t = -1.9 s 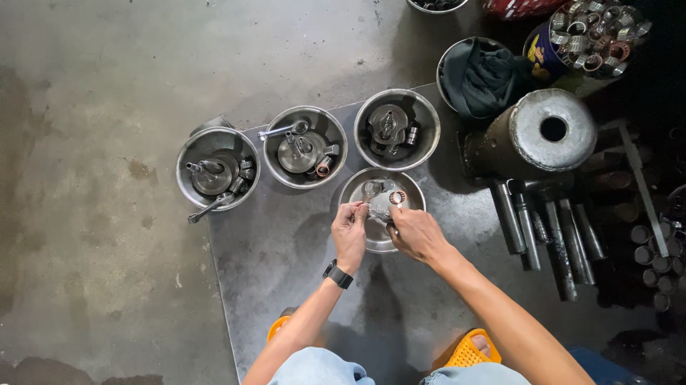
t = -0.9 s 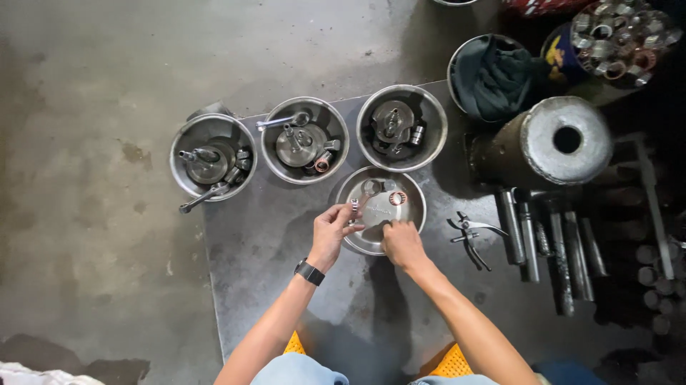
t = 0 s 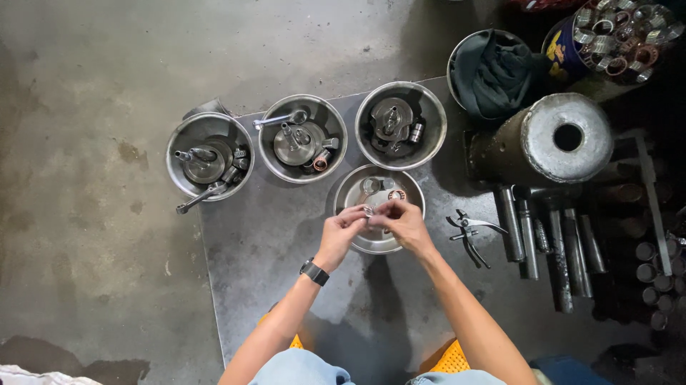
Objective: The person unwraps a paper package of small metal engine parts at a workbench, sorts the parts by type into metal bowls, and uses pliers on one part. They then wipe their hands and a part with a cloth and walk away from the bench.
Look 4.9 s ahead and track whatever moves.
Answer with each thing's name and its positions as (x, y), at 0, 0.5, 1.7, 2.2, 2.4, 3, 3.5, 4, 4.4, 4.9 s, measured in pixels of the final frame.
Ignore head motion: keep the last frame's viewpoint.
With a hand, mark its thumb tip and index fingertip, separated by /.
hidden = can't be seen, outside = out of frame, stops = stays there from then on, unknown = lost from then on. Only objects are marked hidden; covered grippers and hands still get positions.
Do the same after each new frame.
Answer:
metal pliers: (472, 232) (472, 232) (472, 232) (472, 232) (472, 232) (472, 232) (472, 232) (470, 239) (407, 237) (386, 226)
small silver needle bearing: (368, 212) (355, 208) (347, 208) (346, 211) (354, 213) (368, 215) (373, 217) (367, 216) stops
left hand: (364, 223)/(370, 215) (351, 216)/(356, 209) (344, 217)/(348, 209) (346, 217)/(350, 211) (353, 219)/(356, 214) (363, 228)/(367, 220) (367, 230)/(370, 223) (366, 226)/(371, 218) (357, 212)/(365, 213) (363, 216)/(368, 213)
right hand: (375, 218)/(377, 213) (377, 226)/(382, 220) (362, 228)/(364, 223) (370, 235)/(375, 227) (369, 219)/(371, 215) (371, 219)/(374, 215) (377, 220)/(380, 214) (462, 249)/(473, 249) (399, 236)/(405, 236) (388, 234)/(394, 224)

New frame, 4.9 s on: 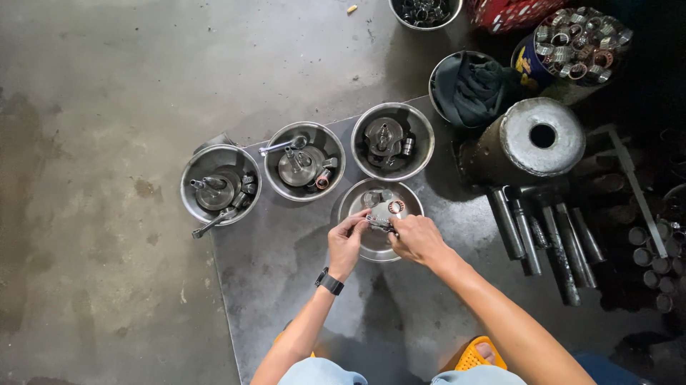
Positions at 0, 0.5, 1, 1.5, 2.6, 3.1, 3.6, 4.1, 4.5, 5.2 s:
metal pliers: (387, 227) (384, 224) (384, 225) (384, 228) (472, 246) stops
small silver needle bearing: (368, 217) (366, 214) (365, 213) (365, 216) (362, 217) (383, 234) (384, 229) (384, 229) (384, 229) hidden
copper roller bearing cage: (396, 206) (396, 206) (396, 206) (396, 206) (396, 206) (396, 206) (386, 220) (377, 234) (331, 219) (353, 239)
left hand: (366, 221)/(370, 218) (364, 216)/(366, 219) (362, 216)/(362, 218) (365, 216)/(365, 222) (359, 224)/(365, 223) (382, 243)/(380, 236) (359, 233)/(357, 230) (370, 233)/(375, 233) (329, 222)/(337, 219) (359, 238)/(359, 234)
right hand: (391, 235)/(395, 227) (391, 232)/(397, 230) (389, 234)/(395, 231) (390, 235)/(396, 231) (420, 233)/(422, 225) (409, 238)/(408, 232) (394, 223)/(397, 208) (376, 242)/(378, 225) (394, 224)/(397, 213) (387, 232)/(389, 215)

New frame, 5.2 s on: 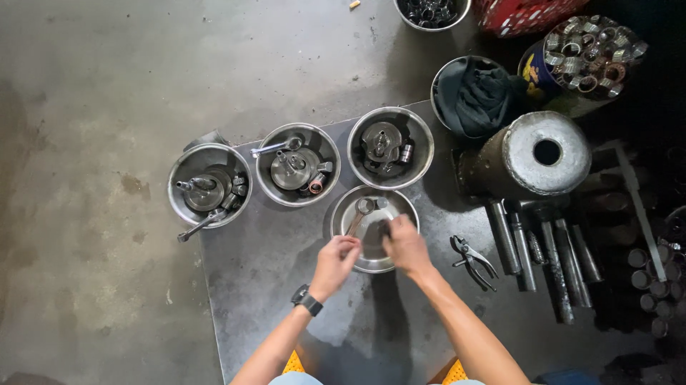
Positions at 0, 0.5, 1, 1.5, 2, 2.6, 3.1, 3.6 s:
copper roller bearing cage: (348, 246) (362, 249) (354, 247) (361, 246) (365, 253) (352, 255) (347, 250) hidden
steel cylindrical pin: (382, 203) (382, 203) (382, 203) (382, 203) (382, 203) (379, 207) (384, 239) outside
left hand: (355, 246)/(355, 242) (365, 262)/(363, 258) (357, 260)/(357, 256) (358, 248)/(361, 246) (359, 253)/(363, 249) (348, 249)/(353, 248) (378, 244)/(377, 221) outside
right hand: (384, 240)/(387, 222) (367, 217)/(369, 202) (371, 210)/(369, 198) (365, 262)/(359, 236) (365, 265)/(367, 243) (377, 216)/(384, 199) (387, 250)/(391, 221) (412, 382)/(427, 356)

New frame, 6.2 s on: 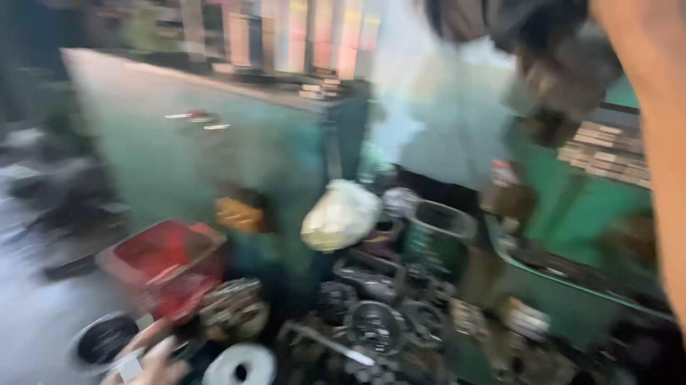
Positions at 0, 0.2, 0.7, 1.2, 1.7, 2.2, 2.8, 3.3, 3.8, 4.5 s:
steel cylindrical pin: (129, 368) (132, 370) (79, 376) outside (154, 366) (203, 367) outside outside outside outside
olive-brown cloth rag: (557, 64) (339, 197) (230, 329) (248, 372) (263, 368) outside outside outside outside outside
left hand: (151, 365)/(157, 351) (165, 341)/(157, 310) (112, 354)/(124, 341) (146, 373)/(145, 380) (189, 352)/(170, 346) outside/(190, 351) outside outside outside outside
right hand: (574, 10)/(582, 16) (347, 94)/(368, 88) (290, 252)/(260, 259) (285, 330)/(271, 330) (255, 349)/(249, 336) (226, 374)/(218, 364) outside outside outside outside

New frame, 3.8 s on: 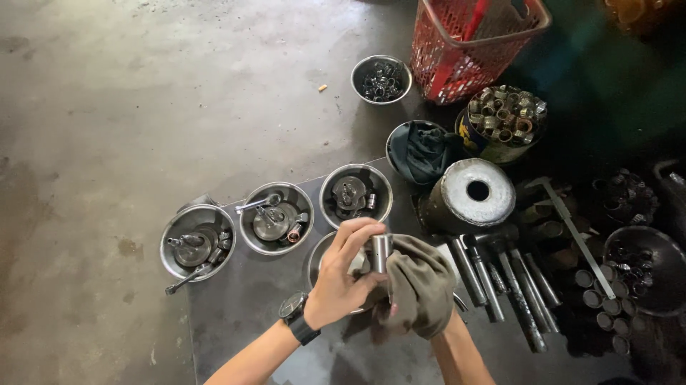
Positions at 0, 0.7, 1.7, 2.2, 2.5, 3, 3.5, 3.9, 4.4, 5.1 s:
steel cylindrical pin: (378, 253) (391, 262) (389, 275) (390, 274) (384, 266) (392, 271) (383, 262) (384, 262) (399, 280) (393, 265)
olive-brown cloth rag: (416, 287) (423, 285) (414, 300) (414, 298) (413, 288) (417, 291) (414, 285) (410, 295) (427, 296) (423, 295)
left hand: (382, 273)/(377, 227) (391, 285)/(384, 234) (386, 300)/(389, 258) (393, 298)/(388, 251) (379, 285)/(387, 246) (391, 290)/(399, 251) (375, 275)/(386, 236) (383, 285)/(391, 246) (395, 301)/(408, 260) (382, 286)/(398, 246)
right hand: (380, 288)/(386, 260) (385, 285)/(386, 272) (383, 281)/(400, 256) (389, 282)/(395, 263) (387, 295)/(388, 274) (394, 274)/(408, 248) (381, 282)/(386, 258) (386, 284)/(395, 254) (401, 280)/(410, 254) (394, 292)/(403, 270)

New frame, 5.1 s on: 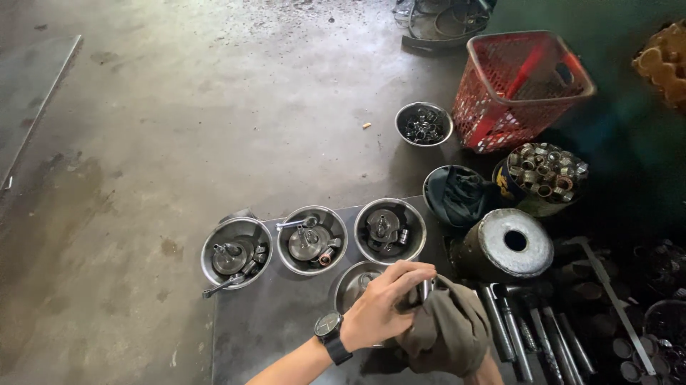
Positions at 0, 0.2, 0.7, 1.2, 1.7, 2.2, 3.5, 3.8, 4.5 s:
steel cylindrical pin: (423, 291) (431, 298) (428, 288) (368, 246) (364, 249) (360, 252) hidden hidden hidden
olive-brown cloth rag: (447, 326) (449, 326) (446, 321) (539, 304) (512, 280) (485, 254) hidden hidden hidden
left hand: (411, 310)/(432, 272) (418, 318)/(438, 278) (416, 312)/(434, 273) (372, 260)/(379, 237) (381, 269)/(384, 266) (375, 245)/(403, 266) unknown
right hand: (418, 320)/(429, 299) (423, 305)/(435, 283) (424, 313)/(432, 295) (460, 309)/(471, 281) unknown

